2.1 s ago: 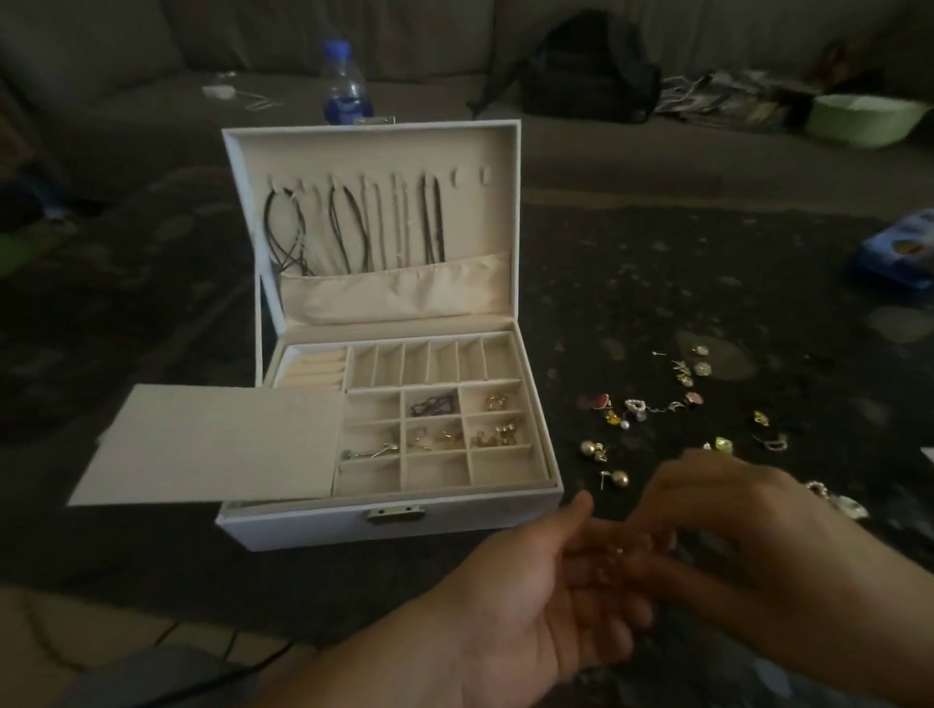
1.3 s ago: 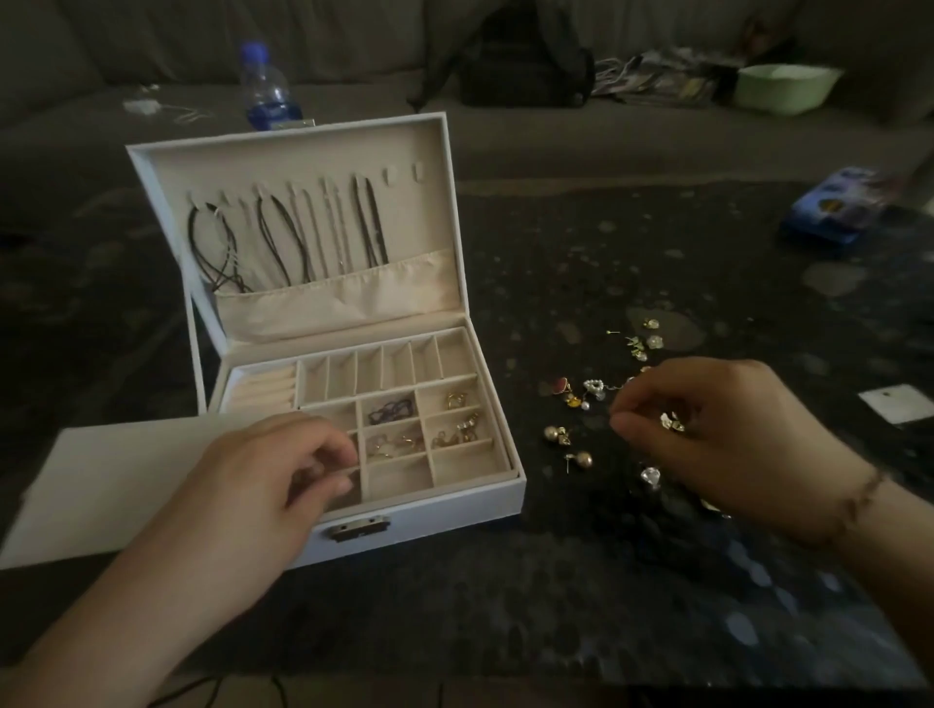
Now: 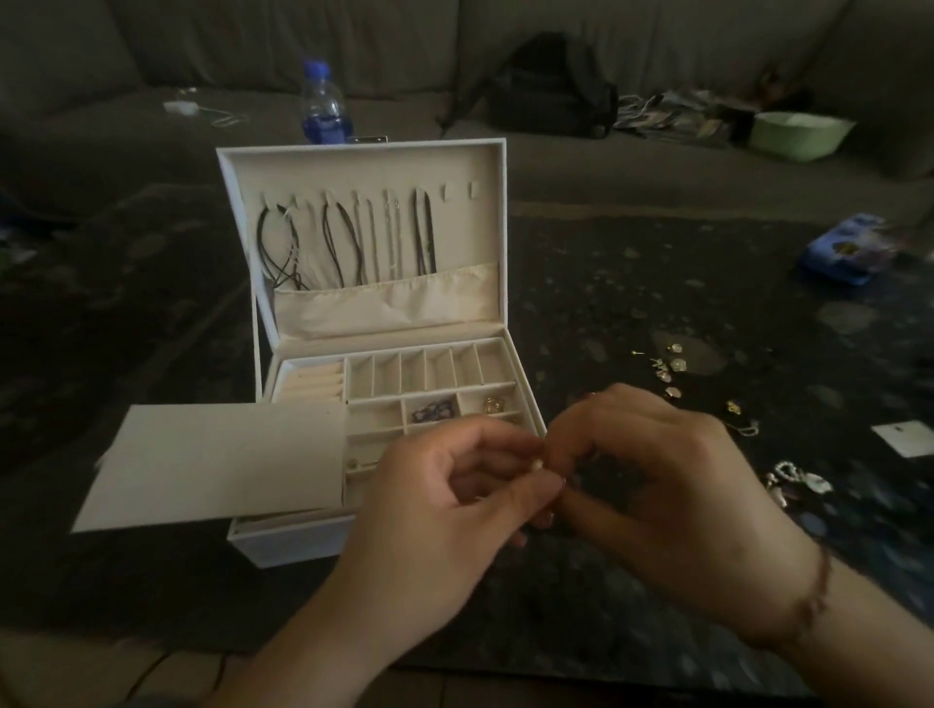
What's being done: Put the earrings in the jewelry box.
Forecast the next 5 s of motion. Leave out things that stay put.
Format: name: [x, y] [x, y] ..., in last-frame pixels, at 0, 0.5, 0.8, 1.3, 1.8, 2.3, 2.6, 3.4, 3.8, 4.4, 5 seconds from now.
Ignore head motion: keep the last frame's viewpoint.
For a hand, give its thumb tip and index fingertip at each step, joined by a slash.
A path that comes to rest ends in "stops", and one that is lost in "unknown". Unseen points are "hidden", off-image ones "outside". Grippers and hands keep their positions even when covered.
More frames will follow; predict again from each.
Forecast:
round pearl earring: [539, 466] hidden hidden hidden hidden hidden hidden [495, 374] stops
round pearl earring: [587, 438] [587, 434] [585, 369] [569, 379] [499, 331] [502, 344] [501, 350] [498, 365] stops
beaded heart earring: [788, 472] [788, 472] [788, 472] [788, 472] [788, 472] [788, 472] [788, 472] [788, 472] [788, 472] [788, 472] [792, 490]
beaded heart earring: hidden hidden hidden hidden hidden hidden hidden [621, 460] [668, 503] [689, 531] [670, 530]
left hand: [553, 487]/[554, 456] [527, 416]/[528, 400] [546, 392]/[545, 368] [564, 389]/[580, 370] [504, 339]/[511, 318] [512, 351]/[513, 344] [515, 358]/[518, 333] [685, 405]/[619, 389] [663, 468]/[718, 523] [684, 528]/[732, 525] [681, 540]/[704, 518]
right hand: [536, 498]/[540, 474] [571, 429]/[545, 407] [585, 382]/[589, 335] [574, 391]/[583, 285] [722, 310]/[742, 248] [789, 303]/[787, 276] [701, 346]/[692, 329] [598, 468]/[561, 434] [652, 485]/[657, 480] [813, 457]/[772, 443] [816, 501]/[777, 464]

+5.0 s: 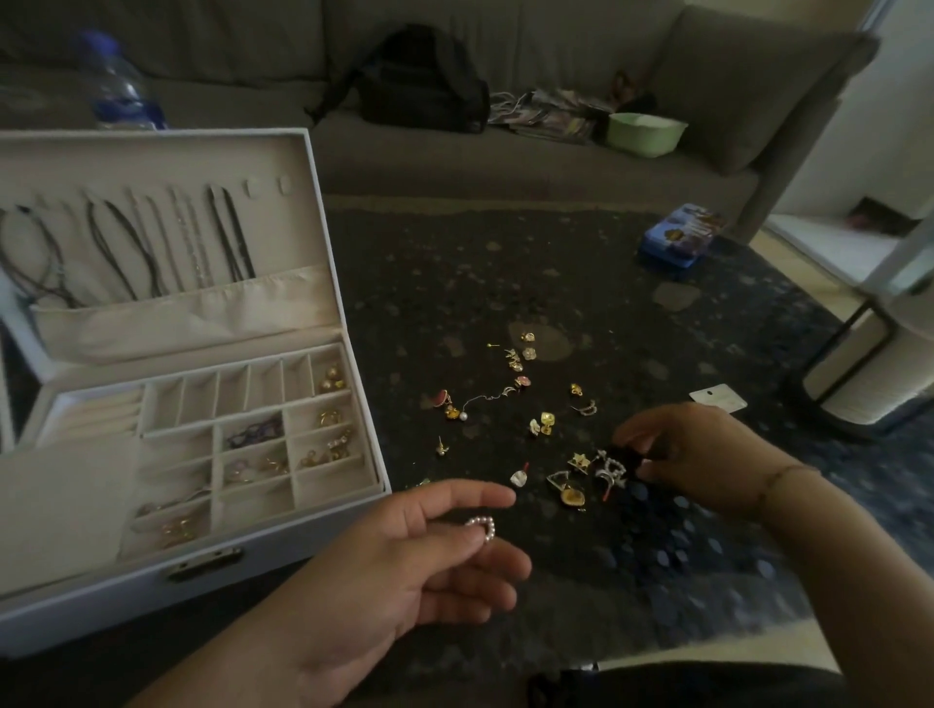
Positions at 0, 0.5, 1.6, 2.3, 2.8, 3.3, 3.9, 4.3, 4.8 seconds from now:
beaded heart earring: [618, 462] [617, 479] [246, 468] hidden hidden hidden hidden hidden hidden
beaded heart earring: [480, 528] [480, 527] [237, 468] hidden hidden hidden hidden hidden hidden
white earring with red post: [518, 477] [518, 477] [518, 477] [518, 477] [495, 486] hidden hidden hidden hidden
left hand: [484, 538]/[516, 509] [482, 534]/[513, 512] [269, 465]/[294, 457] [291, 466]/[333, 446] [472, 509]/[493, 467] [481, 532]/[535, 471] [515, 518]/[530, 493] stops
right hand: [636, 470]/[606, 439] [608, 486]/[607, 473] [466, 429]/[446, 389] [547, 449]/[518, 434] [496, 479]/[481, 464] [521, 508]/[506, 498] [588, 475]/[575, 468] [553, 457]/[554, 440] [570, 449]/[551, 442]

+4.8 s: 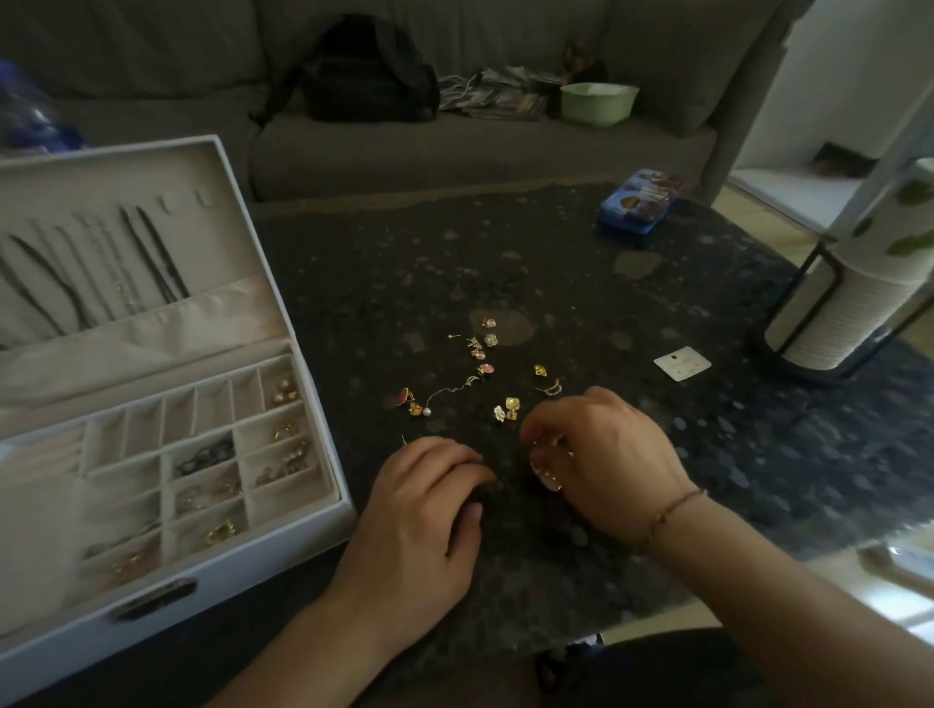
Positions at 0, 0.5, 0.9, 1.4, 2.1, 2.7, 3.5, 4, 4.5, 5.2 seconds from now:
triangular earring: hidden hidden hidden [474, 468] [467, 471] [491, 502] [452, 487] [266, 500] hidden hidden
gold star earring: [545, 443] [545, 443] [545, 443] [545, 443] [545, 443] [519, 458] [476, 483] [292, 496] hidden hidden
gold oval earring: [549, 477] [548, 477] [547, 477] [546, 477] [542, 488] [532, 507] stops
left hand: [478, 504]/[495, 479] [480, 507]/[497, 478] [478, 500]/[490, 472] [476, 478]/[489, 459] [473, 492]/[492, 487] [493, 504]/[505, 521] [458, 484]/[478, 501] [286, 503]/[268, 514] [300, 521]/[290, 495] [283, 498]/[289, 484]
right hand: [532, 431]/[513, 427] [516, 453]/[498, 431] [503, 483]/[469, 468] [487, 465]/[467, 421] [534, 482]/[531, 468] [528, 431]/[533, 431] [430, 503]/[445, 495] [450, 388]/[434, 389] [569, 285]/[554, 285] [454, 388]/[444, 376]

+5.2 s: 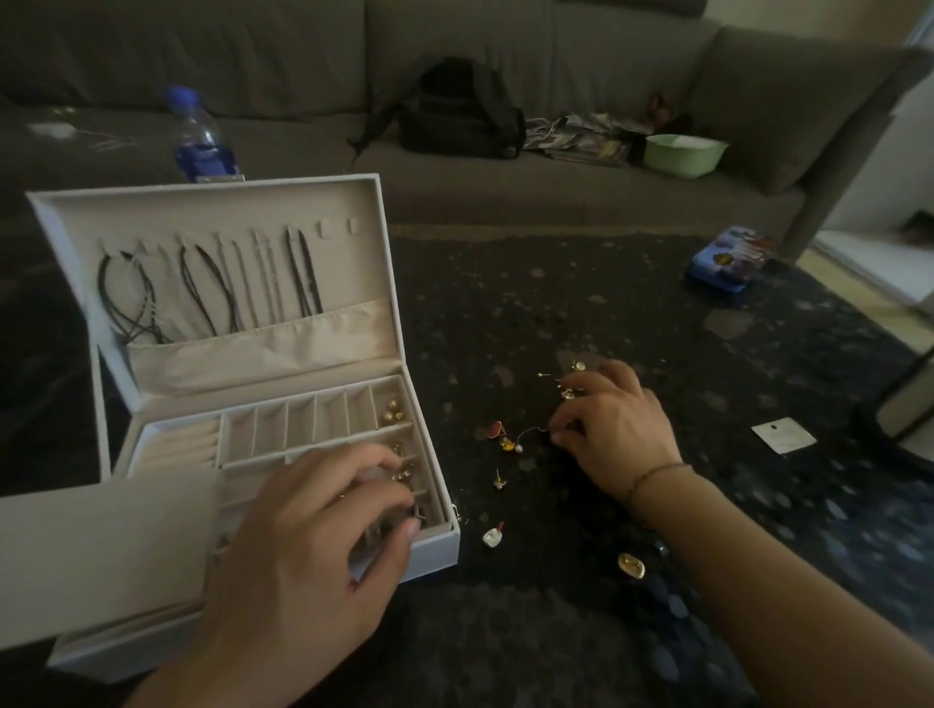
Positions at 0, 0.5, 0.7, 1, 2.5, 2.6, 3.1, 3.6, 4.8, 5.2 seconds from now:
beige inner flap of the jewelry box: [95, 555] [95, 555] [95, 555] [95, 555] [95, 555] [95, 555] [95, 555] [95, 555] [333, 498] [342, 499]
chain earring with pearl drop: [534, 429] [524, 443] [520, 448] [522, 451] [242, 459] [205, 450] hidden hidden hidden hidden
left hand: [413, 521]/[411, 506] [416, 524]/[415, 503] [413, 520]/[415, 501] [407, 520]/[411, 502] [192, 400]/[281, 417] [171, 401]/[243, 414] [212, 450]/[248, 408] [143, 437]/[177, 403] [384, 590]/[362, 433] [388, 578]/[387, 443]
right hand: [549, 429]/[537, 415] [541, 446]/[544, 428] [520, 439]/[509, 411] [512, 446]/[507, 437] [202, 300]/[200, 325] [210, 306]/[210, 329] [278, 392]/[273, 408] [235, 419]/[234, 434] [435, 497]/[430, 467] [431, 498]/[415, 475]

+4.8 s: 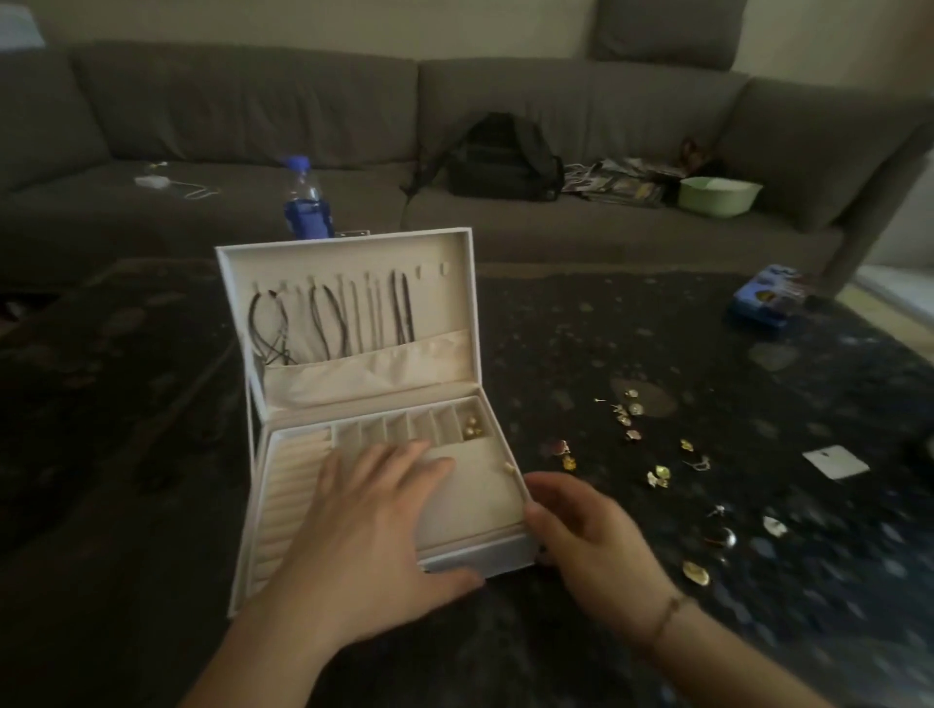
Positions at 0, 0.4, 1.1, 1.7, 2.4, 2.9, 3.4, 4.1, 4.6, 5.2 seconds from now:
beige inner flap of the jewelry box: [438, 496] [454, 494] [464, 495] [464, 495] [464, 495] [464, 495] [464, 495] [464, 495] [428, 495] [262, 465]
white earring with red post: [565, 542] [565, 542] [565, 542] [550, 578] [584, 547] stops
white earring with red post: [775, 526] [775, 526] [775, 526] [775, 526] [784, 533] [755, 538] [744, 537] hidden hidden hidden
left hand: [490, 572]/[456, 443] [495, 562]/[475, 453] [493, 560]/[469, 449] [502, 565]/[472, 439] [556, 584]/[550, 516] [553, 576]/[545, 577] [572, 561]/[577, 552] [510, 511]/[477, 447] [519, 471]/[517, 470] [185, 404]/[206, 406]
right hand: [519, 501]/[512, 476] [520, 500]/[502, 480] [576, 474]/[560, 446] [541, 575]/[530, 551] [790, 548]/[766, 525] [743, 540]/[747, 536] [733, 527]/[725, 526] [702, 542]/[691, 533] [610, 491]/[611, 495] [503, 459]/[495, 456]

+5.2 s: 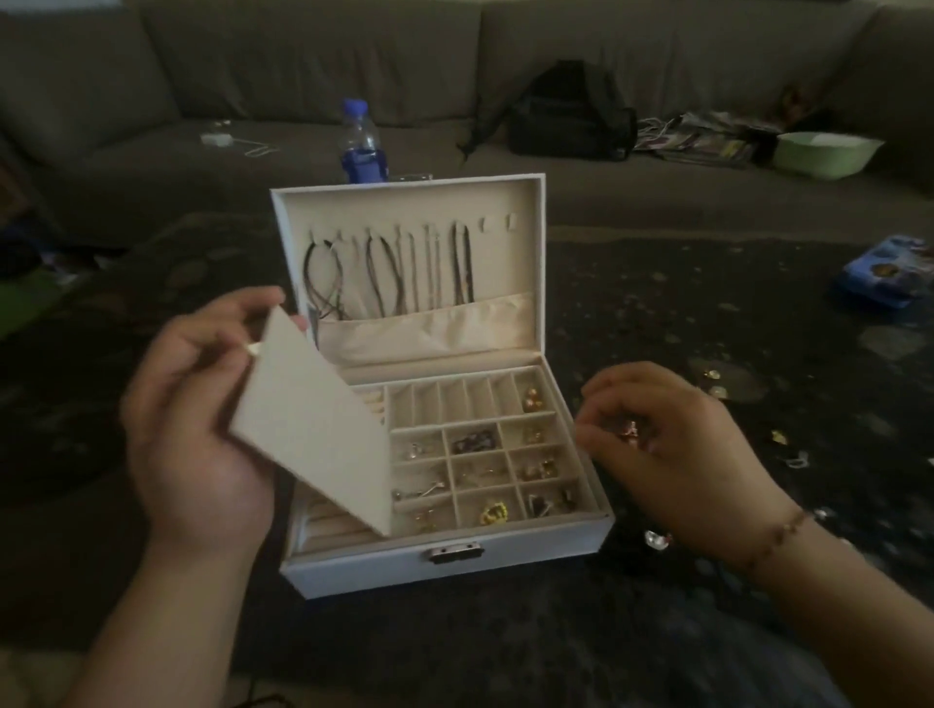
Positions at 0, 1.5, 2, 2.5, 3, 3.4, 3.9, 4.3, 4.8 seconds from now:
beige inner flap of the jewelry box: [318, 420] [280, 493] [281, 491] [284, 486] [275, 493] [326, 420] [524, 470] [573, 466] [573, 466]
tiny stud earring: [678, 380] [678, 380] [570, 397] [462, 413] [436, 433] hidden hidden hidden hidden

